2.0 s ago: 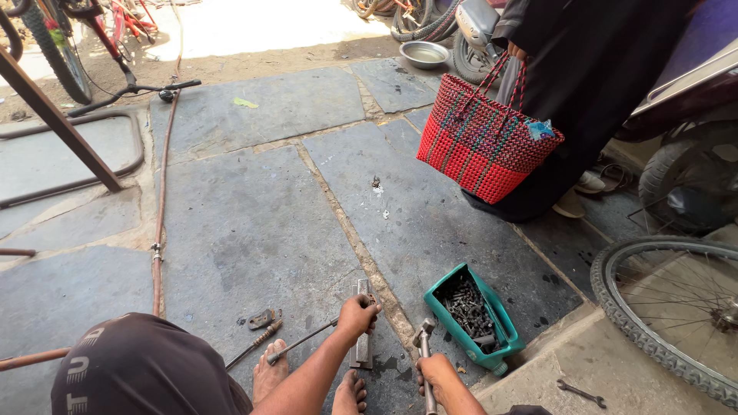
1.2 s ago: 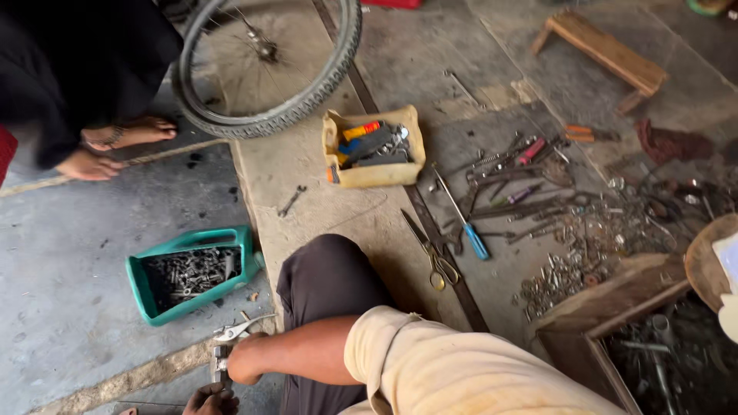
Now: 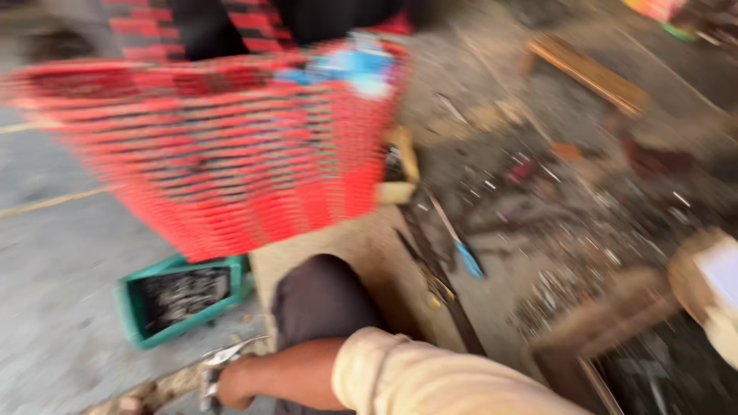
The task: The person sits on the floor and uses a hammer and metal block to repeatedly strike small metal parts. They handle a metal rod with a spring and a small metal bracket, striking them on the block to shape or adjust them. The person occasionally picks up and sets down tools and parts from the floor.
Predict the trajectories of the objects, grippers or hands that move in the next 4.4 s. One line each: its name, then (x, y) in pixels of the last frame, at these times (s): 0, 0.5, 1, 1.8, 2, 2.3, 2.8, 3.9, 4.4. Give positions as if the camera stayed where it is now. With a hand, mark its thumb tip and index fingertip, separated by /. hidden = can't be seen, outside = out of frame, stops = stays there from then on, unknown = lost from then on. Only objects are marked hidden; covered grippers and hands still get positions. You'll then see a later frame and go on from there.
steel hammer: (211, 386) (259, 390) (272, 378) (276, 372) stops
left hand: (126, 394)/(162, 381) outside outside/(44, 413) outside outside outside (119, 407)/(113, 405) (86, 414)/(80, 409) (109, 390)/(114, 383)
right hand: (252, 401)/(249, 398) (288, 399)/(284, 392) (303, 383)/(287, 385) (304, 365)/(294, 361) (305, 361)/(297, 358) (304, 359)/(297, 353) (307, 358)/(301, 351) (304, 356)/(300, 348) (299, 357)/(295, 350)

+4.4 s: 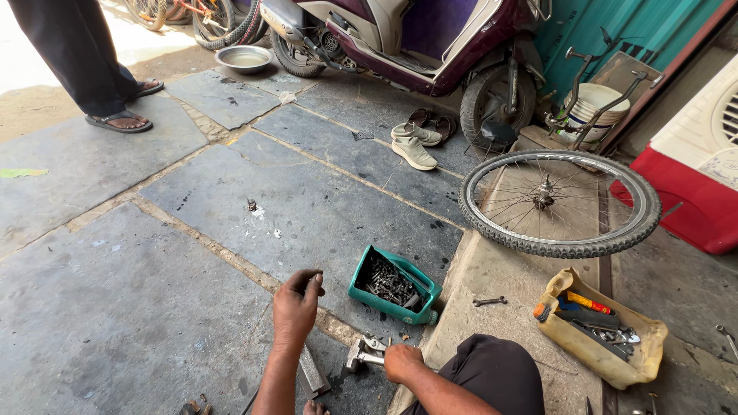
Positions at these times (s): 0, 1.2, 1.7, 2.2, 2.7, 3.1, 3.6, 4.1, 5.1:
steel hammer: (374, 360) (365, 348) (364, 347) (363, 339) (364, 340) (367, 332) (357, 356) (353, 347) (344, 328)
metal rod with rubber tip: hidden (267, 361) (267, 361) (267, 361) (267, 361) (267, 361) (267, 361) (267, 361) (227, 401)
flat rusty bracket with holes: (304, 325) (304, 325) (304, 325) (304, 325) (304, 325) (300, 315) (272, 343) (279, 339) (275, 328)
left hand: (320, 276)/(321, 274) (302, 272)/(332, 235) (209, 183)/(259, 131) (293, 297)/(276, 280) (305, 295)/(292, 289) (292, 316)/(281, 313) (257, 344)/(250, 337) (240, 334)/(240, 332) (266, 331)/(265, 328)
right hand: (395, 369)/(393, 361) (383, 359)/(384, 349) (383, 361)/(383, 351) (380, 353)/(381, 341) (382, 357)/(382, 345) (381, 346)/(381, 340) (370, 362)/(371, 361) (338, 347)/(342, 345) (339, 335)/(339, 334)

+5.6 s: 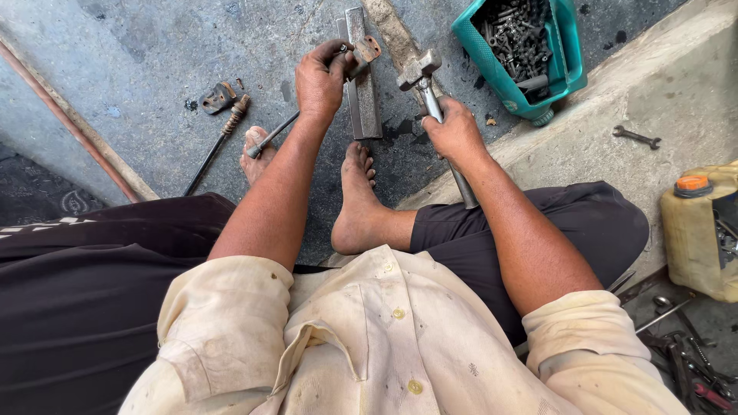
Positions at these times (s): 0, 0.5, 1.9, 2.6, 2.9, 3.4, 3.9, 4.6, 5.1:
steel hammer: (435, 113) (426, 116) (314, 44) (354, 29) (362, 58) (399, 83) (401, 63) outside outside
metal rod with rubber tip: (286, 123) (289, 122) (291, 121) (288, 110) (280, 106) (284, 119) (289, 121) (295, 109) (292, 106)
flat rusty bracket with holes: (366, 53) (369, 54) (368, 52) (371, 53) (361, 31) (371, 43) (374, 51) (365, 50) (372, 40)
small steel nut: (344, 48) (360, 55) (363, 58) (364, 54) (347, 35) (353, 39) (360, 49) (362, 50) (364, 45)
left hand: (347, 54)/(350, 48) (359, 59)/(358, 51) (361, 65)/(360, 56) (359, 63)/(359, 57) (350, 56)/(350, 43) (354, 46)/(354, 42) (362, 55)/(359, 53) stops
right hand: (427, 120)/(427, 112) (416, 118)/(427, 118) (394, 81)/(406, 61) (400, 67)/(422, 39) (405, 101)/(419, 86) (410, 104)/(417, 107) (405, 99)/(418, 91) (388, 84)/(405, 58) (411, 57)/(428, 28)

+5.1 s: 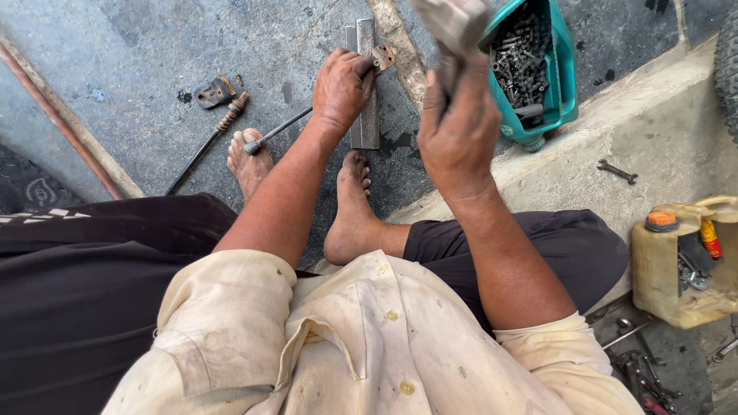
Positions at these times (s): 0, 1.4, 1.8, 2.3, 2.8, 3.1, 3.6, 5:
steel hammer: (452, 63) (433, 122) (438, 158) (435, 138) (492, 155) stops
metal rod with rubber tip: (297, 118) hidden (298, 109) (286, 134) (357, 91) (331, 135) (327, 136) (504, 212)
flat rusty bracket with holes: (382, 58) (392, 88) (384, 59) (386, 72) (389, 78) (389, 69) (378, 68) (669, 195)
small steel nut: (375, 62) hidden hidden hidden (380, 91) (404, 97) hidden (575, 205)
black ribbed sleeve tube: hidden hidden hidden hidden hidden (356, 103) hidden (545, 184)
left hand: (371, 74)/(371, 69) (391, 75)/(389, 77) (370, 51)/(372, 48) (368, 100)/(362, 71) (365, 93)/(365, 72) (366, 85)/(366, 71) (357, 84)/(355, 68) (573, 158)/(579, 162)
right hand: (431, 89)/(451, 64) (410, 99)/(419, 91) (408, 94)/(407, 89) (395, 107)/(399, 100) (371, 98)/(383, 91) (401, 86)/(397, 83) (398, 94)/(395, 102) (592, 188)/(583, 181)

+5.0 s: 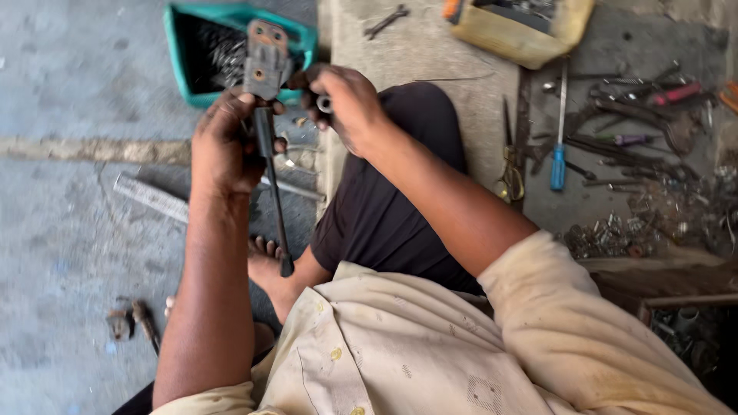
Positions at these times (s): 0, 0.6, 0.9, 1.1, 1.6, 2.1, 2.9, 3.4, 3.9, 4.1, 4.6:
metal rod with rubber tip: (272, 179) (196, 209) (212, 215) (216, 209) (218, 190) (264, 179) (468, 147) (490, 130) (482, 139) (468, 143) (475, 141)
flat rusty bracket with holes: (265, 60) (155, 101) (172, 132) (172, 120) (145, 98) (260, 4) (481, 87) hidden hidden hidden hidden
black ribbed sleeve tube: (264, 130) (174, 156) (194, 179) (198, 171) (192, 151) (267, 137) (464, 109) (487, 118) (480, 119) (471, 104) (461, 113)
left hand: (241, 99)/(260, 91) (150, 133)/(166, 130) (171, 158)/(183, 154) (174, 151)/(186, 147) (163, 136)/(178, 132) (250, 106)/(267, 103) (453, 77)/(454, 77) (487, 95)/(487, 90) (484, 97)/(482, 94) (469, 82)/(465, 86) (455, 90)/(450, 97)
right hand: (313, 82)/(304, 87) (289, 117)/(286, 113) (306, 139)/(303, 132) (305, 139)/(303, 140) (258, 125)/(256, 123) outside/(292, 3) (467, 112)/(468, 96) (480, 127)/(480, 120) (474, 134)/(464, 136) (462, 153)/(455, 154) (458, 129)/(473, 124)

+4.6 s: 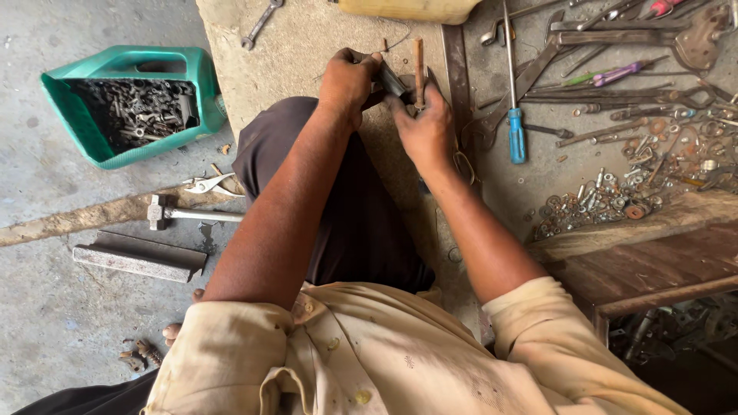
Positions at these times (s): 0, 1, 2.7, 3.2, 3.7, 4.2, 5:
metal rod with rubber tip: (420, 110) (451, 130) hidden hidden hidden (317, 202) (317, 202)
black ribbed sleeve tube: (392, 81) (436, 117) (141, 233) (159, 240) (128, 270) hidden hidden
metal rod with rusty spring: (150, 353) (150, 353) (150, 353) (150, 353) (124, 320) (109, 288) (174, 292)
left hand: (374, 54)/(374, 63) (372, 69)/(368, 51) (163, 231)/(143, 225) (168, 372)/(169, 370) (125, 320)/(120, 316) (99, 289)/(112, 279) (154, 285)/(169, 273)
right hand: (391, 104)/(413, 88) (438, 125)/(436, 100) (193, 180)/(179, 161) (164, 258)/(162, 250) (126, 292)/(108, 263) (59, 268)/(28, 234) (237, 243)/(231, 243)

